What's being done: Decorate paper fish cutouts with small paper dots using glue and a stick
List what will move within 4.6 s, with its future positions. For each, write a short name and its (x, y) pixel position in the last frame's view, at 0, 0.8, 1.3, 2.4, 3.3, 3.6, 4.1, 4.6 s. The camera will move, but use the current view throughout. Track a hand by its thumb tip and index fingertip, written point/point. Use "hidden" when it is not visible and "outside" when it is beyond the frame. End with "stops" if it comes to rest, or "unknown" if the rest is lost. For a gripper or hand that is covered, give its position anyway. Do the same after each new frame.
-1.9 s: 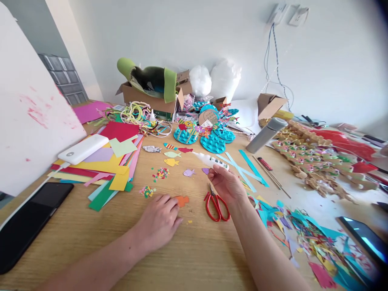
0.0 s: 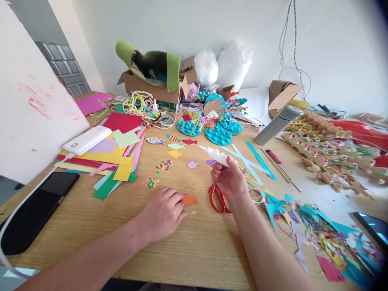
white glue bottle: (217, 156) (190, 171) (174, 179) (168, 189) stops
left hand: (186, 210)/(184, 209) (186, 193)/(188, 181) (176, 179)/(180, 181) (175, 185)/(177, 188) stops
right hand: (227, 155)/(223, 159) (191, 181)/(193, 172) (186, 185)/(177, 181) (189, 183)/(185, 189) (185, 186)/(182, 188) (188, 186)/(184, 190) (193, 194)/(196, 200) (190, 263)/(188, 274)

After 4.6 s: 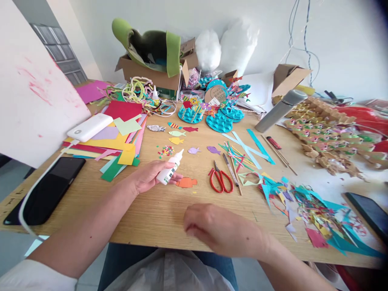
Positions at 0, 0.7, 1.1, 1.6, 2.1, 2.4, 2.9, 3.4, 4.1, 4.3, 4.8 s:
white glue bottle: (170, 169) (169, 169) (170, 169) (168, 162) (162, 155) (161, 153) (167, 157) (157, 150) (179, 166) (181, 167) (212, 149)
orange paper fish: (187, 183) (186, 183) (187, 183) (187, 168) (179, 157) (178, 156) (183, 162) (183, 172) stops
left hand: (176, 165)/(179, 168) (177, 165)/(179, 168) (176, 165)/(179, 168) (170, 158)/(174, 163) (163, 150)/(168, 151) (163, 150)/(167, 151) (171, 154)/(174, 159) (162, 145)/(166, 151) (179, 161)/(181, 168) (182, 166)/(182, 176) (188, 188)/(186, 187)
right hand: (192, 230)/(189, 239) (195, 181)/(198, 186) (197, 184)/(198, 186) (195, 166)/(201, 171) (189, 176)/(183, 165) (181, 222)/(182, 185) (200, 171)/(199, 168) (189, 171)/(188, 165) (177, 180)/(175, 154) (176, 182)/(176, 155) (201, 160)/(211, 139)

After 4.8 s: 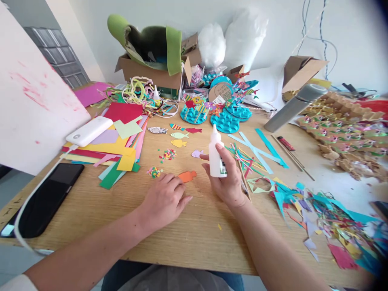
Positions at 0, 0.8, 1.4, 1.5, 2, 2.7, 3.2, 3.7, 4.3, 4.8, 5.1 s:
white glue bottle: (217, 155) (209, 156) (202, 158) (202, 158) (204, 158) (223, 155) (220, 151) (215, 151) (211, 153) stops
left hand: (191, 197)/(189, 194) (188, 193)/(185, 180) (187, 192)/(185, 178) stops
right hand: (206, 166)/(217, 144) (205, 168)/(202, 148) (203, 173)/(194, 153) (203, 173)/(193, 153) (205, 172)/(196, 151) (214, 157)/(219, 144) (236, 145)/(218, 148) (227, 147)/(214, 151) (220, 151)/(210, 152) stops

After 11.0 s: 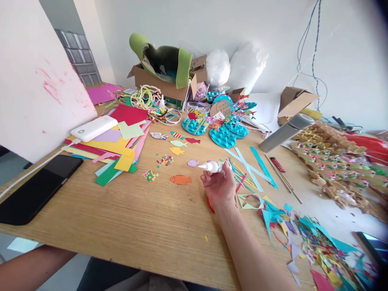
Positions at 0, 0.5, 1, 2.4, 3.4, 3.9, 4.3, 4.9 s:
right hand: (225, 162)/(217, 166) (226, 161)/(219, 165) (224, 162)/(214, 161) (225, 161)/(213, 158) (219, 162)/(213, 167) (221, 162)/(214, 167) (209, 166)/(206, 165) (215, 165)/(220, 162)

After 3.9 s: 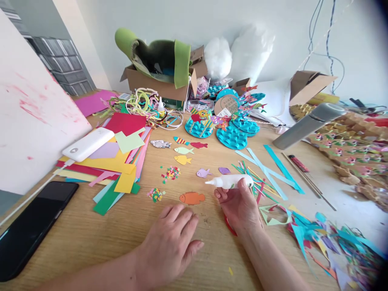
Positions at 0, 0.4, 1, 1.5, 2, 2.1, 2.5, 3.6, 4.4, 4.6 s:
white glue bottle: (231, 182) (223, 185) (240, 185) (237, 189) (208, 192) (209, 192) (213, 190) (219, 191) (213, 191) (211, 191)
left hand: (201, 242)/(201, 219) (196, 230)/(193, 205) (195, 230)/(192, 206) (195, 229)/(192, 206) (196, 229)/(192, 205) (196, 230)/(193, 204) (197, 231)/(193, 205) (195, 228)/(196, 205) stops
right hand: (241, 178)/(230, 182) (227, 184)/(221, 180) (234, 183)/(238, 176) (223, 194)/(231, 178) (210, 202)/(196, 186) (211, 202)/(197, 186) (213, 200)/(204, 183) (210, 190)/(212, 187) (200, 193)/(202, 194) (198, 193)/(203, 196)

